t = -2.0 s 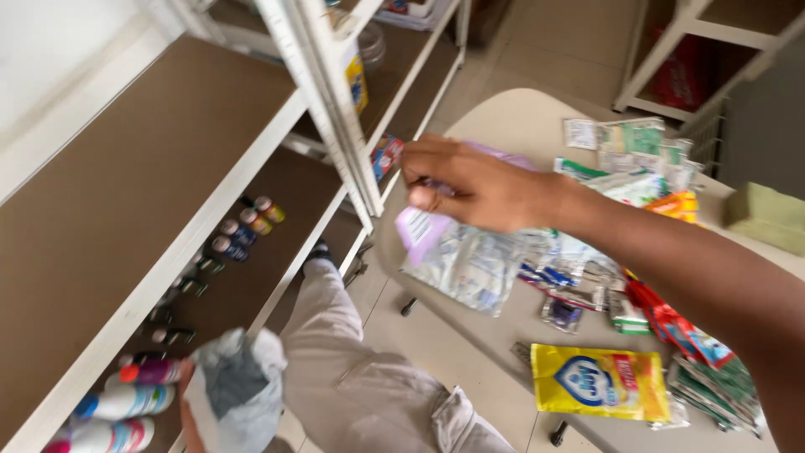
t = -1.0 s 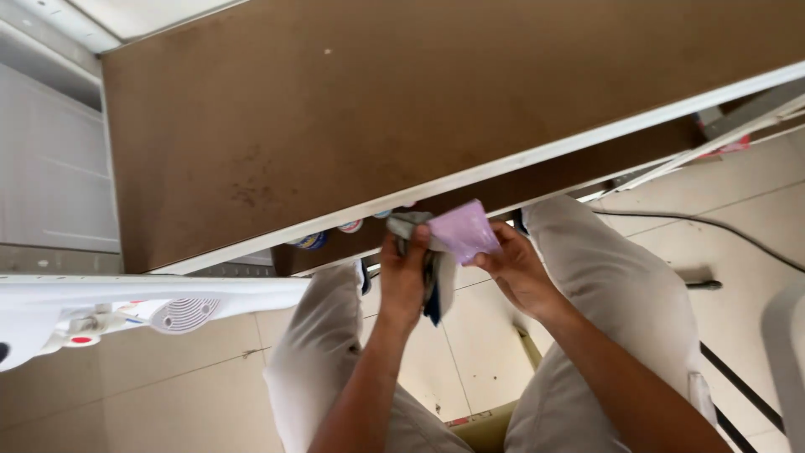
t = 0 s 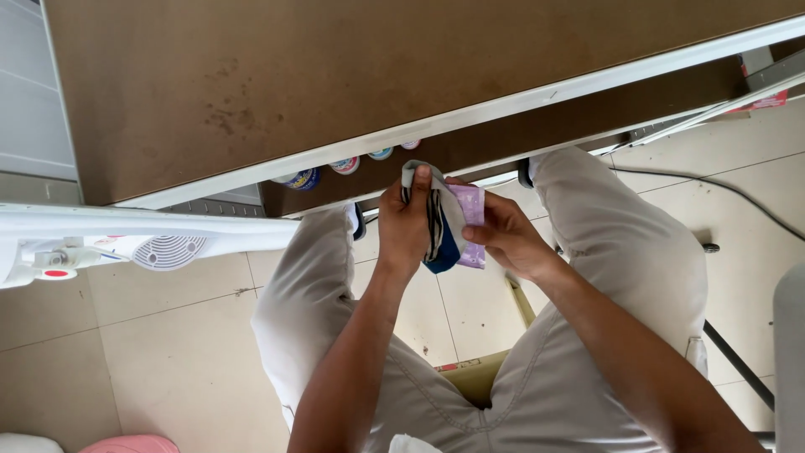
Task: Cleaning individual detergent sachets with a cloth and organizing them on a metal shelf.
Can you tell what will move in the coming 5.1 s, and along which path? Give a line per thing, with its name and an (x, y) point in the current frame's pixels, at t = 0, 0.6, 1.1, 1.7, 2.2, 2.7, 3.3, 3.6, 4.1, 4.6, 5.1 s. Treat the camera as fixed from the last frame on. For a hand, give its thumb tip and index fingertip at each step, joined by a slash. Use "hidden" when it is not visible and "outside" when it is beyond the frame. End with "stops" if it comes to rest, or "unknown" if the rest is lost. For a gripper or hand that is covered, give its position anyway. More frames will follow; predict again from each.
purple Downy sachet: (467, 226) (483, 205) (498, 199) (499, 199) (485, 185) (501, 219) (503, 219) (502, 208) (505, 207) (508, 213) (482, 184)
grey and blue striped cloth: (436, 219) (447, 203) (465, 208) (460, 210) (473, 218) (466, 209) (468, 209) (469, 214) (462, 207) (471, 208) (477, 221)
left hand: (425, 168)/(434, 202) (460, 201)/(438, 177) (516, 230)/(495, 177) (503, 219)/(479, 170) (510, 241)/(512, 192) (504, 226)/(502, 175) (496, 227)/(500, 178) (501, 238)/(503, 190) (497, 224)/(492, 174) (503, 235)/(513, 190) (499, 255)/(514, 218)
right hand: (460, 239)/(451, 197) (504, 182)/(477, 159) (531, 187)/(487, 182) (535, 187)/(484, 177) (538, 192)/(495, 185) (542, 185)/(481, 175) (545, 185)/(477, 181) (557, 189)/(493, 181) (565, 184)/(489, 163) (557, 183)/(492, 175) (562, 169)/(471, 170)

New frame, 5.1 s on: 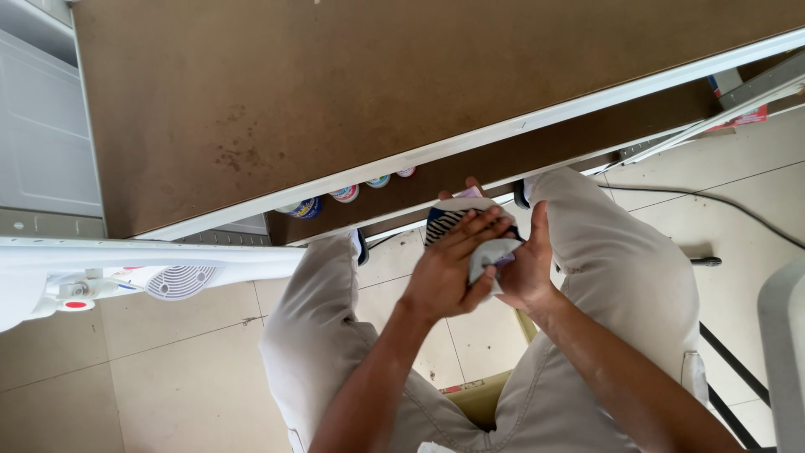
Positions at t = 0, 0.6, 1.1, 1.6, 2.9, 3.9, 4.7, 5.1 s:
purple Downy sachet: (475, 201) (469, 189) (470, 201) (469, 232) outside outside (496, 334) (591, 319)
grey and blue striped cloth: (473, 237) (467, 227) (468, 242) (432, 265) outside outside (455, 342) (533, 290)
left hand: (495, 270)/(510, 233) (490, 262)/(505, 225) (504, 277)/(512, 257) (469, 303)/(479, 283) outside outside (514, 385)/(508, 342) (589, 327)/(589, 263)
right hand: (552, 186)/(464, 188) (556, 164)/(464, 167) (552, 195)/(473, 175) (545, 208)/(456, 182) (368, 431)/(270, 403) (430, 422)/(309, 393) (558, 332)/(462, 267) (628, 302)/(550, 236)

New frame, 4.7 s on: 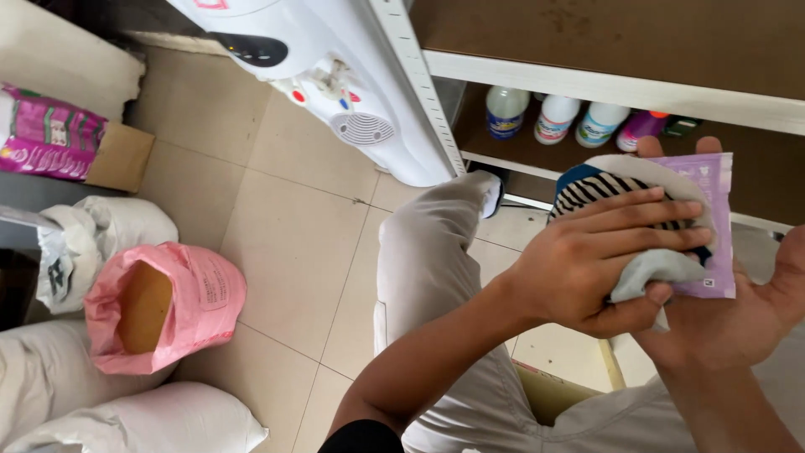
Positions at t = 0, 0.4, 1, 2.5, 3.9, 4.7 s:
purple Downy sachet: (699, 221) (768, 287) (734, 276) (753, 273) (752, 262) (725, 246)
grey and blue striped cloth: (629, 224) (699, 245) (734, 244) (725, 242) (694, 253) (693, 250)
left hand: (669, 286)/(697, 241) (745, 302)/(790, 243) (765, 289)/(792, 234) (748, 286)/(784, 250) (713, 305)/(731, 288) (708, 304)/(730, 298)
right hand: (796, 233)/(707, 144) outside/(763, 198) (786, 269)/(723, 234) outside/(754, 229) outside/(775, 214) outside/(718, 218)

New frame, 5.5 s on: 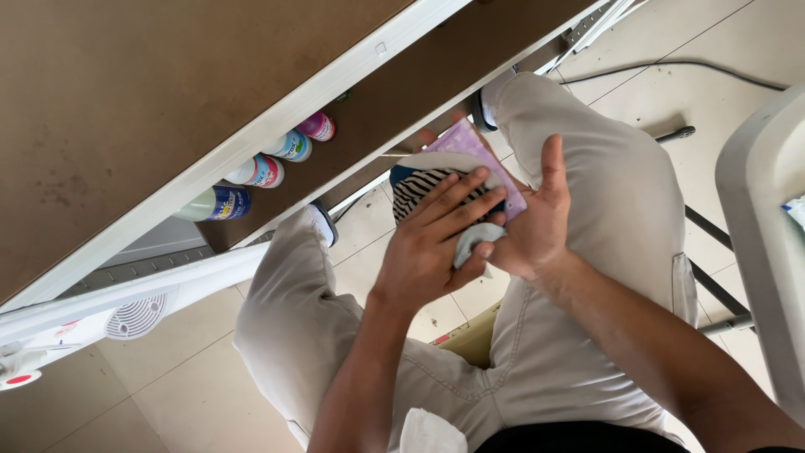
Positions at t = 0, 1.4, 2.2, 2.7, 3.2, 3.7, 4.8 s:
purple Downy sachet: (473, 161) hidden (453, 230) (435, 215) (438, 177) (463, 199) (472, 184)
grey and blue striped cloth: (447, 201) (417, 186) (418, 182) (382, 210) (408, 210) (392, 213) (426, 192)
left hand: (494, 243)/(505, 213) (489, 174)/(440, 123) (430, 150)/(405, 141) (415, 186)/(389, 179) (435, 207)/(422, 186) (404, 199)/(390, 179) (492, 203)/(452, 148)
right hand: (567, 146)/(475, 141) (524, 175)/(433, 175) (464, 220)/(427, 203) (457, 206)/(411, 151) (471, 168)/(444, 172) (490, 150)/(447, 154) (499, 155)/(446, 163)

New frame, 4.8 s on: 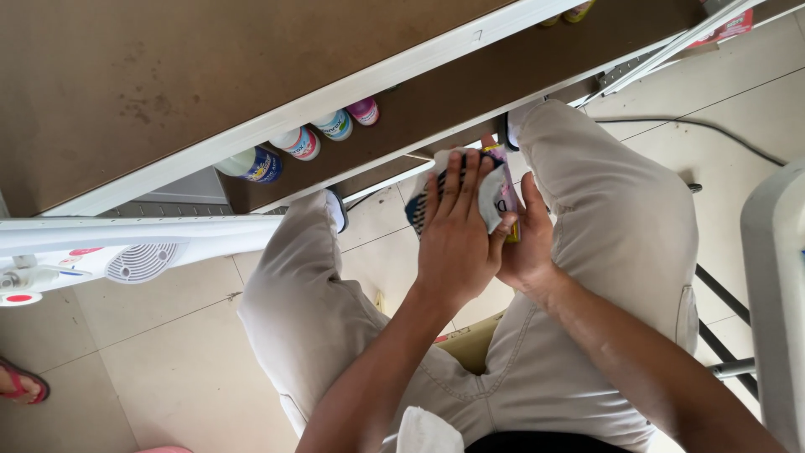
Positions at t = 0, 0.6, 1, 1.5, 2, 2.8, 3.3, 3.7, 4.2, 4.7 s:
purple Downy sachet: (499, 195) (507, 212) (506, 201) (506, 186) (486, 164) (516, 173) (507, 204) (500, 225) (494, 245) (472, 246)
grey and blue striped cloth: (455, 196) (454, 195) (454, 191) (469, 201) (477, 211) (457, 209) (466, 187) (485, 203) (448, 195) (438, 212)
left hand: (516, 215)/(487, 159) (518, 218)/(495, 160) (513, 211)/(496, 151) (507, 233)/(523, 183) (507, 252)/(532, 216) (487, 249)/(506, 220) (521, 206)/(520, 142) (551, 207)/(517, 144) (481, 166)/(466, 163) (461, 172)/(438, 182)
right hand: (529, 172)/(478, 172) (543, 179)/(473, 164) (545, 182)/(472, 171) (566, 172)/(485, 144) (569, 167)/(494, 164) (630, 147)/(499, 128) (555, 209)/(482, 193) (579, 186)/(507, 167) (490, 225)/(464, 227) (474, 235)/(460, 195)

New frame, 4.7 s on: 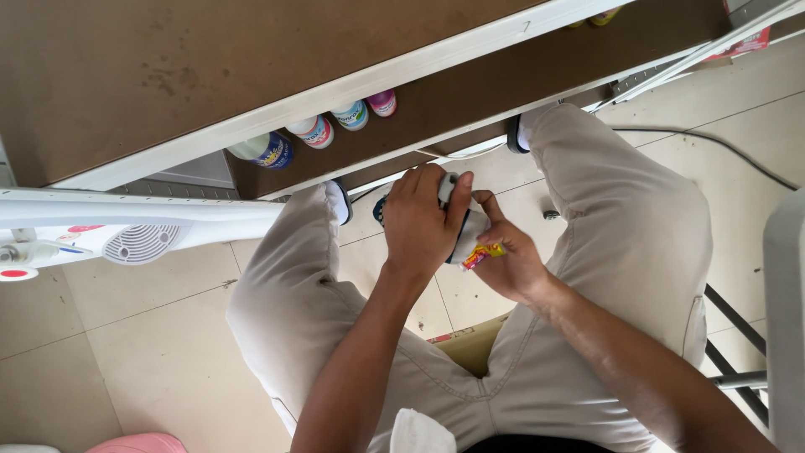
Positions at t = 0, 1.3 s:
purple Downy sachet: (479, 252) (477, 217)
grey and blue striped cloth: (447, 216) (427, 225)
left hand: (472, 177)/(447, 186) (437, 191)/(433, 166)
right hand: (482, 240)/(468, 200) (471, 212)/(471, 207)

